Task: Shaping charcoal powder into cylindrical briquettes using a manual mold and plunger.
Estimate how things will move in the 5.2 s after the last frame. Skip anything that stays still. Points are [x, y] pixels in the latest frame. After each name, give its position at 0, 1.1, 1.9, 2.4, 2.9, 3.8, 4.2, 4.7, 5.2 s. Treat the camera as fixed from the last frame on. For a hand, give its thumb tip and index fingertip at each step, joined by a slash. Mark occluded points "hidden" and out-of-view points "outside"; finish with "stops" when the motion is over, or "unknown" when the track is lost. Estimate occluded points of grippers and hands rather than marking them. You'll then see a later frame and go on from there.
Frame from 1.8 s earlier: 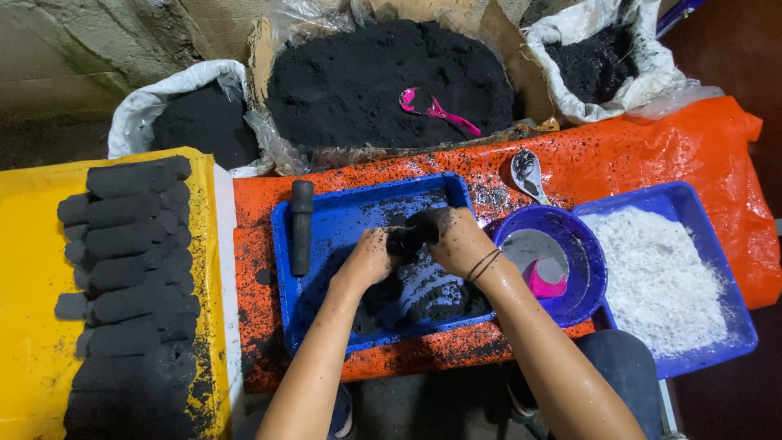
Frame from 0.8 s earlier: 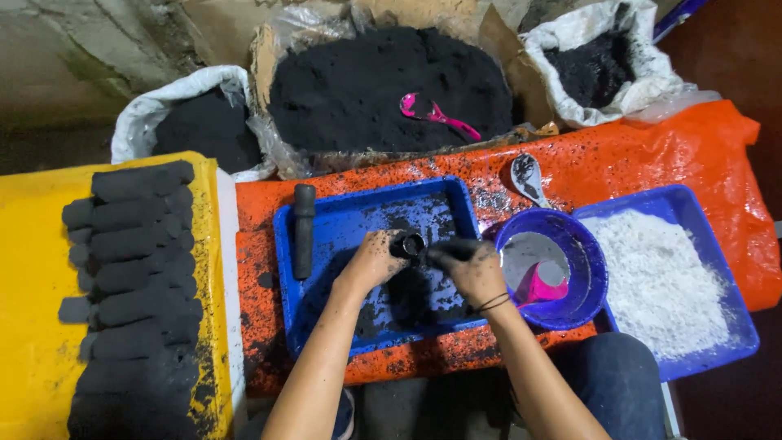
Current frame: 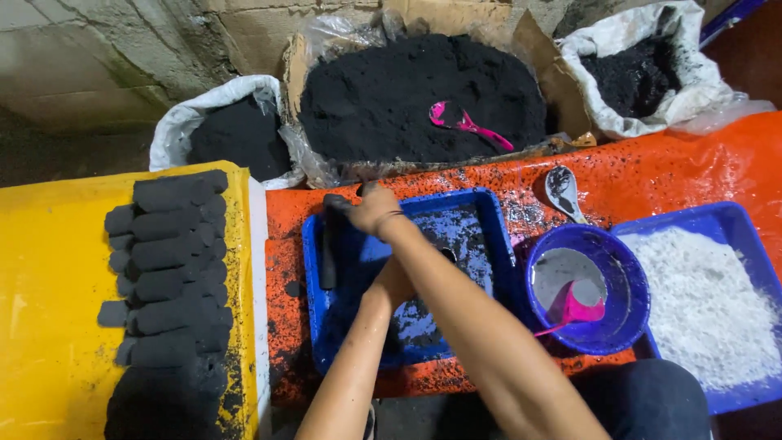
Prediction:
metal tube mold: [442, 255] [427, 263] [426, 257] [422, 266] hidden hidden hidden hidden hidden
black plunger rod: [331, 241] [474, 251] [456, 245] [444, 256] [443, 250] [441, 254] [430, 252] [443, 251] [435, 263]
left hand: [425, 264]/[422, 254] [428, 274]/[427, 276] [430, 263]/[433, 246] [419, 236]/[426, 218] [478, 234]/[464, 250] [465, 224]/[461, 240] [457, 230]/[453, 242] [487, 245]/[483, 243] [448, 232]/[446, 238]
right hand: [337, 206]/[360, 198] [470, 229]/[466, 236] [429, 248]/[439, 248] [422, 267]/[427, 266] [419, 262]/[425, 262] [418, 259]/[423, 260] [421, 255]/[426, 256] [415, 260]/[420, 261] [414, 262]/[418, 264]

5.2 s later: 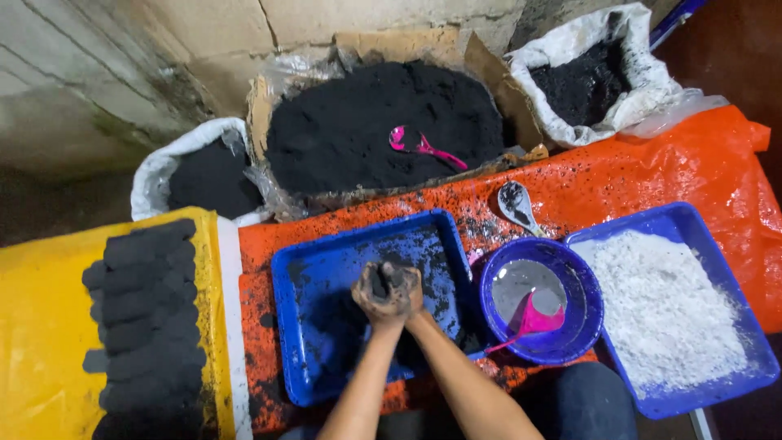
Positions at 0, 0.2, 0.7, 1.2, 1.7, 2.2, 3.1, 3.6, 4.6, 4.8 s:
metal tube mold: hidden hidden hidden hidden hidden hidden [380, 284] [361, 287] [373, 298] [373, 301]
black plunger rod: [384, 282] [380, 278] [378, 270] [377, 283] [377, 280] [382, 272] [444, 292] [402, 336] [412, 344] [411, 349]
left hand: [382, 257]/[385, 261] [388, 257]/[392, 266] [402, 252]/[397, 272] [381, 260]/[390, 267] [383, 263]/[389, 276] [392, 238]/[395, 253] [347, 279]/[345, 278] [362, 260]/[362, 272] [383, 278]/[378, 288] [384, 280]/[378, 293]
right hand: [376, 279]/[381, 280] [378, 279]/[383, 280] [381, 275]/[385, 277] [376, 280]/[380, 284] [378, 283]/[381, 287] [363, 280]/[369, 268] [415, 300]/[420, 287] [393, 355]/[394, 306] [408, 342]/[403, 328] [408, 339]/[404, 333]

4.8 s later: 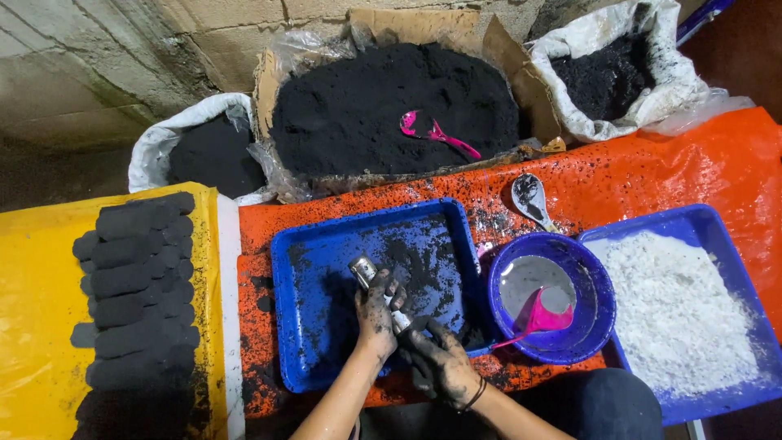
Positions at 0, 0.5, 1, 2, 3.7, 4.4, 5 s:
metal tube mold: [379, 292] [387, 293] [396, 295] [379, 293] [345, 317] [391, 281] [399, 283]
black plunger rod: [417, 345] [418, 351] [422, 345] [403, 336] [415, 296] [423, 257] [423, 257]
short charcoal briquette: hidden [363, 259] [340, 261] stops
left hand: [391, 271]/[384, 285] [395, 275]/[391, 285] [401, 280]/[406, 292] [363, 252]/[361, 257] [334, 286]/[325, 273] [406, 276]/[387, 265] [403, 283]/[395, 266]
right hand: [414, 334]/[409, 328] [420, 322]/[405, 335] [410, 325]/[405, 323] [385, 355]/[395, 326] [431, 351]/[431, 338] [392, 316]/[399, 268] [387, 297]/[399, 281]

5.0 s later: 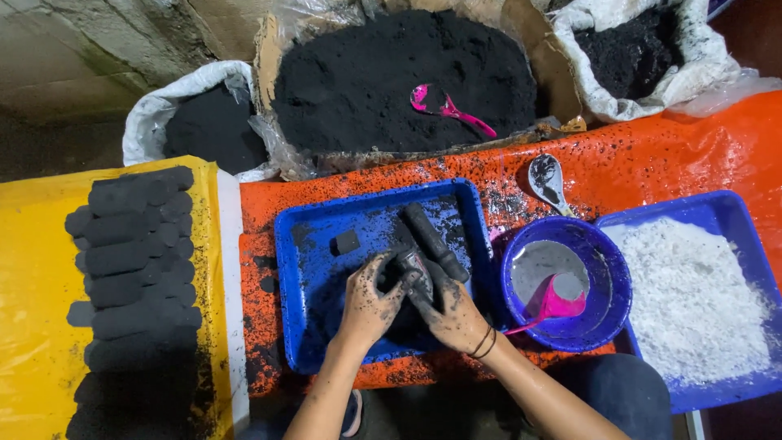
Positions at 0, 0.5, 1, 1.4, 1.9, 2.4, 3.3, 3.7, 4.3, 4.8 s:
metal tube mold: [411, 270] [413, 293] [413, 292] [428, 287] [410, 302] [407, 310] [401, 311] [413, 309] [430, 305] [395, 288]
short charcoal briquette: [346, 242] [346, 242] [346, 242] [346, 242] [346, 242] [346, 231] [275, 239] [127, 294] [96, 304] [95, 311]
left hand: [415, 270]/[406, 251] [415, 284]/[406, 282] [401, 275]/[396, 279] [427, 280]/[427, 264] [410, 321]/[403, 290] [385, 318]/[380, 296] [380, 310]/[384, 296] [376, 291]/[367, 282] [368, 284]/[364, 283] [377, 289]/[376, 288]
right hand: [398, 284]/[410, 267] [412, 312]/[421, 296] [424, 306]/[431, 286] [447, 280]/[453, 273] [411, 276]/[419, 274] [354, 257]/[341, 227] [260, 255]/[268, 238] [112, 329]/[105, 290] [79, 343]/[76, 284] [236, 260]/[238, 231]

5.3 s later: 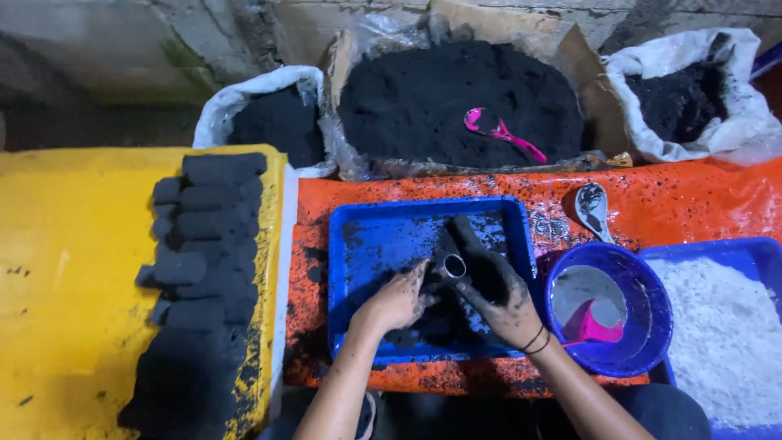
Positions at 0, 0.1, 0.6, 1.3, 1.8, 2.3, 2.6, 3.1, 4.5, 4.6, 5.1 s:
metal tube mold: [450, 269] [456, 266] [462, 268] [383, 254] [376, 249] [369, 266] [366, 264] [417, 286] [390, 294] [388, 295] [378, 266]
black plunger rod: [472, 242] [472, 242] [472, 242] [472, 242] [472, 242] [472, 242] [472, 242] [477, 247] [382, 229] stops
left hand: [422, 295]/[423, 260] [436, 295]/[430, 260] [459, 269]/[453, 261] [381, 275]/[375, 253] [390, 270]/[371, 245] [427, 277]/[421, 257] [406, 276]/[390, 246] [408, 294]/[408, 271] [410, 302]/[412, 280] [405, 293]/[408, 280] [374, 291]/[372, 258]
right hand: [454, 285]/[464, 249] [460, 285]/[471, 256] [477, 260]/[476, 248] [439, 324]/[470, 265] [449, 299]/[444, 293] [451, 291]/[458, 289] [461, 287]/[461, 275] [490, 281]/[494, 265] [441, 270]/[435, 256] [439, 261]/[442, 238] [405, 316]/[399, 282]

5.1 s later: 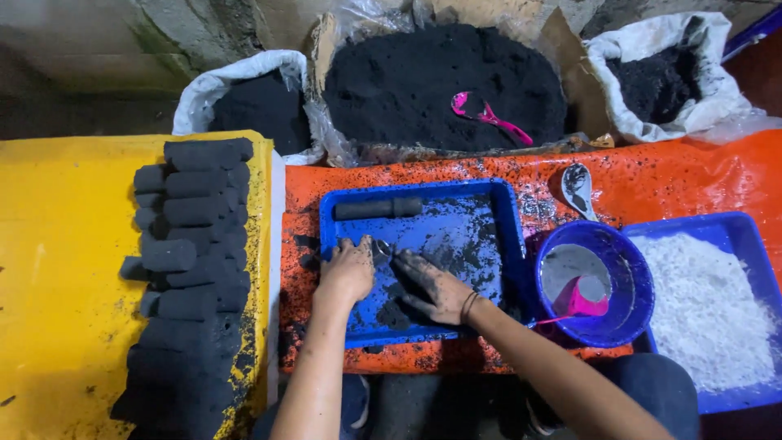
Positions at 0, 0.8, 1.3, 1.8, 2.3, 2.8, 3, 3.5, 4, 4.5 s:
metal tube mold: [371, 249] [389, 243] [396, 250] [397, 254] [398, 256] [399, 252] [397, 251] [399, 252] [403, 253] [403, 259]
left hand: [368, 273]/[365, 241] [380, 272]/[377, 229] [396, 262]/[391, 229] [403, 259]/[406, 245] [396, 266]/[402, 248] [392, 270]/[398, 258] [395, 263]/[399, 258] [401, 254]/[403, 246] [408, 261]/[403, 253] [408, 270]/[402, 248]
right hand: [400, 297]/[393, 264] [376, 335]/[390, 281] [389, 316]/[380, 302] [410, 313]/[411, 310] [416, 249]/[421, 241] [411, 256]/[405, 251] [423, 260]/[423, 258] [413, 313]/[417, 304] [410, 325]/[416, 324] [419, 334]/[398, 328]

